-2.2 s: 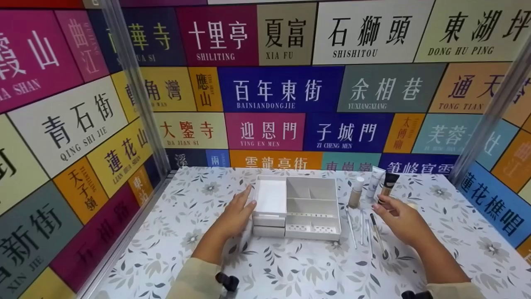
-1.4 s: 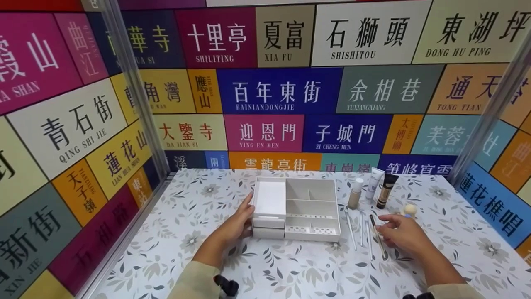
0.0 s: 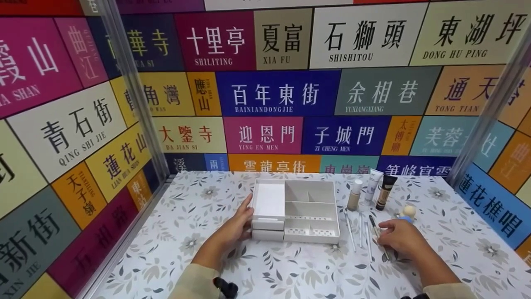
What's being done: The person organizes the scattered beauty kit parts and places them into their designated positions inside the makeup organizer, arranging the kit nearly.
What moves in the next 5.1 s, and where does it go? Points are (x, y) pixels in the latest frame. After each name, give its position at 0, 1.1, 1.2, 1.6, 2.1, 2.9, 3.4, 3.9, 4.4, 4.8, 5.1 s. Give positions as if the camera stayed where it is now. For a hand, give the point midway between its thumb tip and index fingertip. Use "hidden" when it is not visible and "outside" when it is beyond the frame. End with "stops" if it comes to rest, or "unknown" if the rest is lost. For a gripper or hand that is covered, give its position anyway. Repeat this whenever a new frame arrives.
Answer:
cream makeup brush with dark tip: (378, 237) (364, 216) (356, 212) (332, 205) (308, 201) (276, 194) (274, 194) (255, 199) stops
right hand: (384, 229) (368, 209) (361, 206) (336, 198) (312, 191) (282, 182) (279, 184) (281, 184) (297, 183) (319, 189) (332, 190)

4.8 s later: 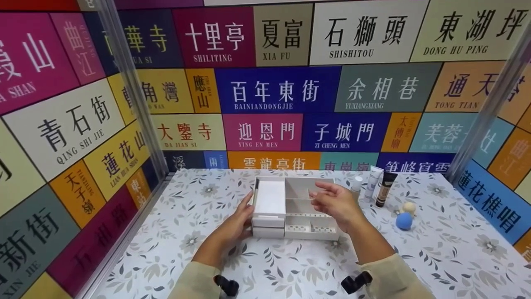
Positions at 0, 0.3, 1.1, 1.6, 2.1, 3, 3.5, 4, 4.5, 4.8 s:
right hand: (320, 186) (333, 187) (367, 197) (375, 207) (376, 217) (374, 224) (375, 226) (375, 226) (379, 221) (379, 216)

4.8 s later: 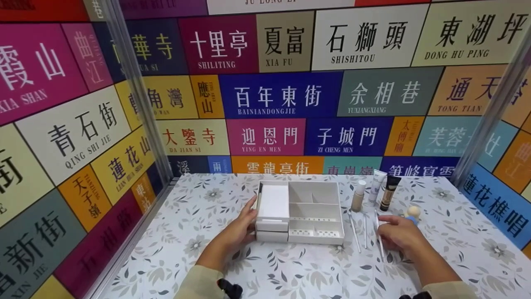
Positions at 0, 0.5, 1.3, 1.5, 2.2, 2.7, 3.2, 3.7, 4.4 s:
slim white makeup brush: (379, 237) (372, 226) (350, 224) (345, 225) (314, 211) (298, 202) (290, 199) (277, 201) (265, 201)
right hand: (383, 220) (376, 212) (352, 206) (347, 207) (319, 198) (303, 189) (295, 184) (295, 184) (312, 189)

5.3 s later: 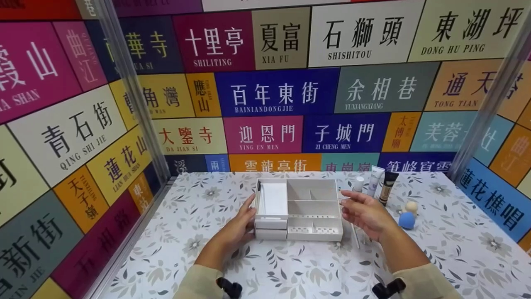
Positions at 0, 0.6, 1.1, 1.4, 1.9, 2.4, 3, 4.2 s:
small white makeup brush: (364, 229) (364, 229) (364, 229) (364, 229) (364, 229) (366, 229) (367, 229) (361, 218)
right hand: (346, 193) (362, 197) (368, 205) (369, 207) (370, 212) (367, 217) (370, 218) (364, 205)

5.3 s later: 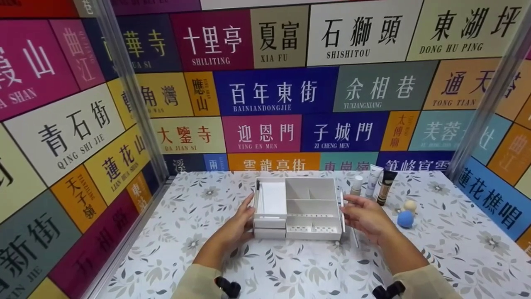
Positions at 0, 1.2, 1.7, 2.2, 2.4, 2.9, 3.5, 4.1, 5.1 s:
small white makeup brush: (343, 212) (289, 197) (284, 196) (265, 199) stops
right hand: (346, 197) (294, 188) (289, 183) (295, 185) (301, 185) (322, 188) (345, 191) (351, 199) (356, 212)

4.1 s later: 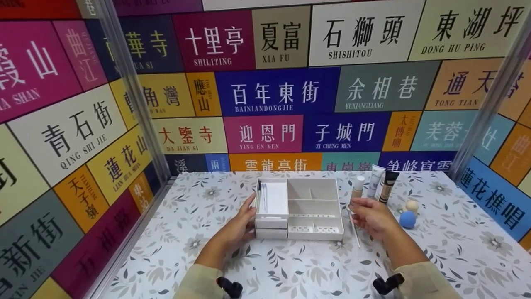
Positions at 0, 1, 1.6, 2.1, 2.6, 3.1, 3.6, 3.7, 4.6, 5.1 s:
white makeup brush with rounded tip: (355, 231) (355, 231) (355, 229) (355, 228) (355, 226) (353, 216) (351, 212) (350, 212) (328, 209) (318, 213)
right hand: (353, 199) (358, 212) (355, 218) (357, 219) (358, 213) (355, 206) (353, 200) (353, 199) (331, 199) (322, 202)

